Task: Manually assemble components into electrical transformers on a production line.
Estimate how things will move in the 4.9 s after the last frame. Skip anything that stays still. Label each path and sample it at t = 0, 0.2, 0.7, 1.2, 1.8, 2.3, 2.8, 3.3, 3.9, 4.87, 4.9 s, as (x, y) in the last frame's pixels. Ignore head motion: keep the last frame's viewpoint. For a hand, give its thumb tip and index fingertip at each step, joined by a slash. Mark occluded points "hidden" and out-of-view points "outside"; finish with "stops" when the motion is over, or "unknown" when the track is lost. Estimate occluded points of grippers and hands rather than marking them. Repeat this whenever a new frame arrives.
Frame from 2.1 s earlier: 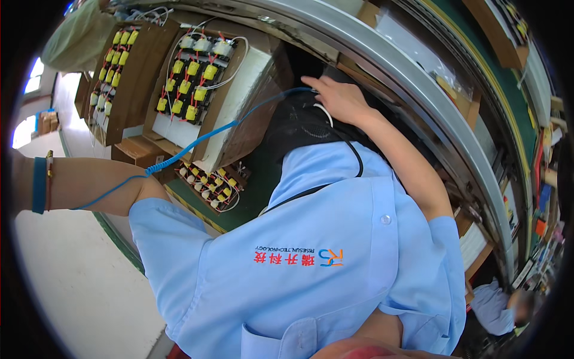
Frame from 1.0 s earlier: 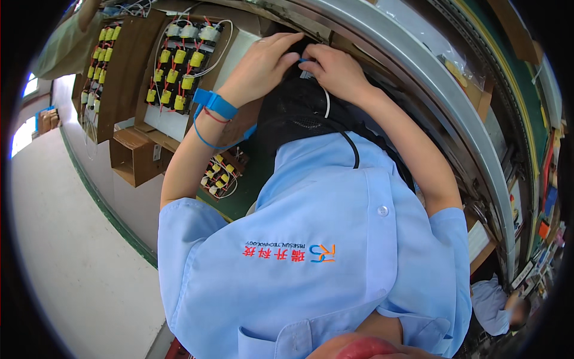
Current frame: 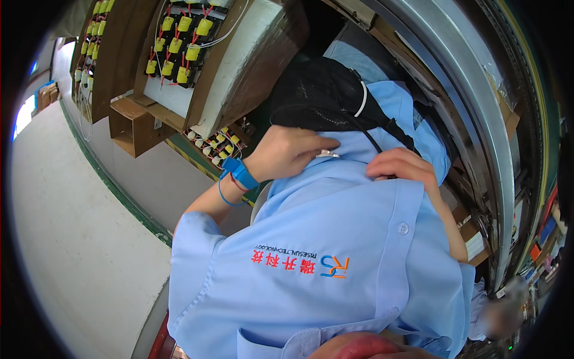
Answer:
left hand: (318, 149)/(334, 139) (313, 159)/(335, 151) (333, 95)/(338, 87) (374, 93)/(366, 88) (373, 67)/(370, 69) (278, 62)/(282, 64) (268, 75)/(273, 73) (286, 70)/(286, 76) (327, 71)/(325, 71) (327, 80)/(324, 81) (325, 81)/(323, 83)
right hand: (378, 187)/(372, 177) (393, 167)/(392, 155) (411, 176)/(420, 157) (402, 163)/(411, 146) (406, 160)/(413, 140) (403, 151)/(410, 131) (402, 152)/(408, 134) (401, 151)/(408, 136) (390, 141)/(397, 124) (396, 147)/(400, 132) (396, 149)/(401, 133)

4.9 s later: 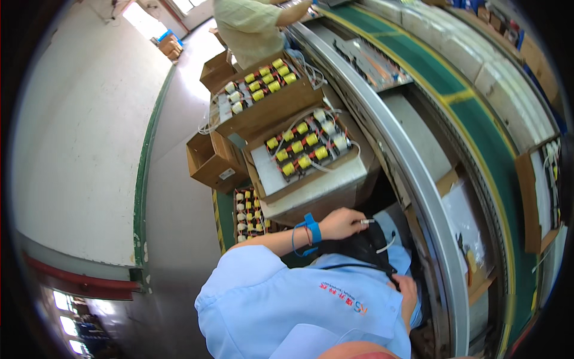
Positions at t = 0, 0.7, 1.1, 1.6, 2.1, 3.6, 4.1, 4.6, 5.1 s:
left hand: (365, 226)/(363, 227) (347, 242)/(355, 235) (348, 240)/(356, 236) (382, 220)/(388, 216) (368, 223)/(373, 218) (355, 237)/(359, 218) (354, 226)/(353, 224) (351, 211)/(353, 205) (365, 219)/(370, 215)
right hand: (387, 286)/(395, 278) (388, 278)/(395, 269) (391, 262)/(392, 253) (409, 256)/(405, 263) (391, 257)/(396, 252) (397, 282)/(413, 265) (409, 298)/(413, 296) (409, 300)/(413, 297) (404, 311)/(407, 302)

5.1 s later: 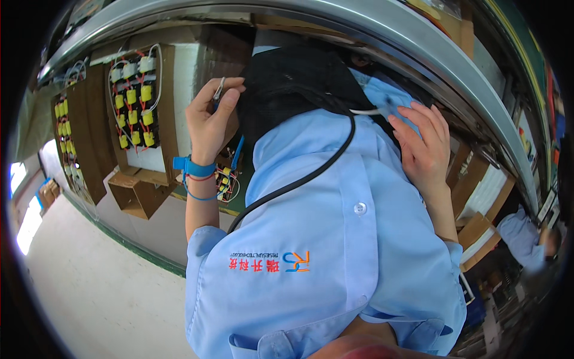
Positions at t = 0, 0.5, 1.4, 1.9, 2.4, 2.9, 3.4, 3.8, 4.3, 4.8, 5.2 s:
grey circuit board with copper strips: hidden hidden hidden hidden outside outside (121, 1) (141, 7) outside outside outside
left hand: (236, 92)/(239, 81) (223, 81)/(237, 76) (251, 56)/(256, 51) (250, 48)/(254, 48) (252, 40)/(253, 39) unknown
right hand: (401, 132)/(395, 121) (411, 141)/(409, 131) (324, 69)/(315, 49) (320, 83)/(327, 54) (334, 89)/(327, 59) (408, 31)/(394, 18) outside outside unknown

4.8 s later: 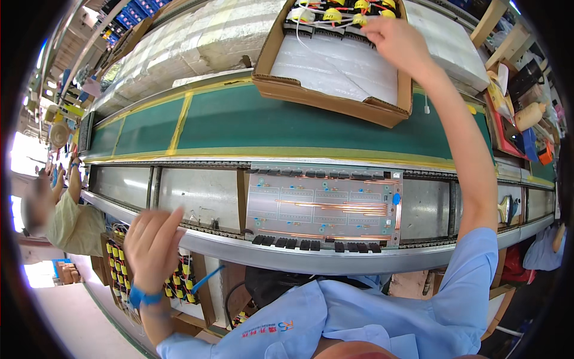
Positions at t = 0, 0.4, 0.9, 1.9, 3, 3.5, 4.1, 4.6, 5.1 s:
yellow transformer with red leads: (360, 21) (360, 19) (359, 23) (355, 24) hidden hidden (395, 43) (390, 48) (394, 35)
yellow transformer with red leads: (332, 17) (332, 17) (332, 17) (331, 18) hidden hidden hidden (220, 111) (205, 104)
left hand: (184, 229)/(177, 209) (267, 199)/(301, 167) (305, 29)/(306, 23) (315, 31)/(323, 27) unknown
right hand: (371, 35)/(366, 28) (364, 17)/(363, 9) (360, 25)/(358, 17) (351, 39)/(353, 15) unknown

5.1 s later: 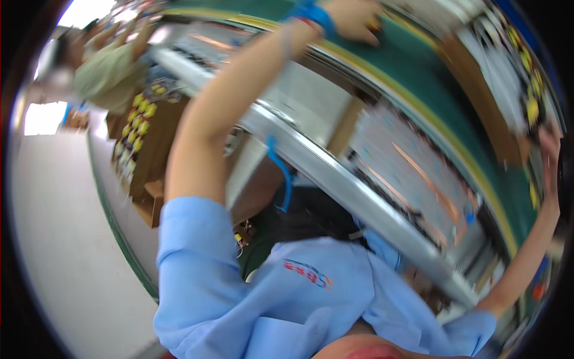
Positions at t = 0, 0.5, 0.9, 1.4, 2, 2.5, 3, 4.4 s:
yellow transformer with red leads: (534, 113) (475, 206) (457, 201) (453, 198) (445, 191) stops
yellow transformer with red leads: (373, 24) (383, 46) (392, 72) (403, 119) (401, 133) (402, 139) (398, 133) (415, 162)
left hand: (379, 42)/(385, 12) (370, 43)/(387, 19) (385, 34)/outside (418, 121)/(404, 76) (399, 151)/(399, 116) (392, 157)/(401, 114) (389, 152)/(399, 108) (392, 167)/(433, 152)
right hand: (547, 162)/(547, 133) (464, 229)/(488, 188) (448, 227)/(470, 188) (449, 221)/(466, 183) (444, 213)/(455, 175) (439, 210)/(448, 175) (434, 207)/(447, 171) (439, 221)/(450, 176)

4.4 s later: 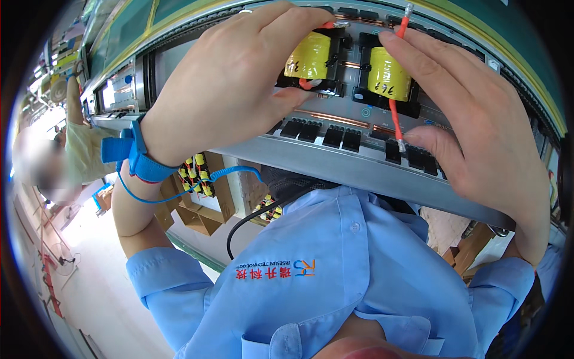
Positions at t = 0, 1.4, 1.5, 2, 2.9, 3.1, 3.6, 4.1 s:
yellow transformer with red leads: (389, 74) (386, 74) (382, 77) (392, 54) (390, 75) stops
yellow transformer with red leads: (309, 57) (329, 67) (323, 62) (334, 52) (313, 62) stops
left hand: (292, 85)/(333, 20) (307, 74)/(326, 21) (317, 78)/(327, 19) (298, 52)/(295, 30) unknown
right hand: (427, 124)/(386, 39) (428, 106)/(388, 30) (424, 115)/(392, 39) (442, 79)/(395, 19) unknown

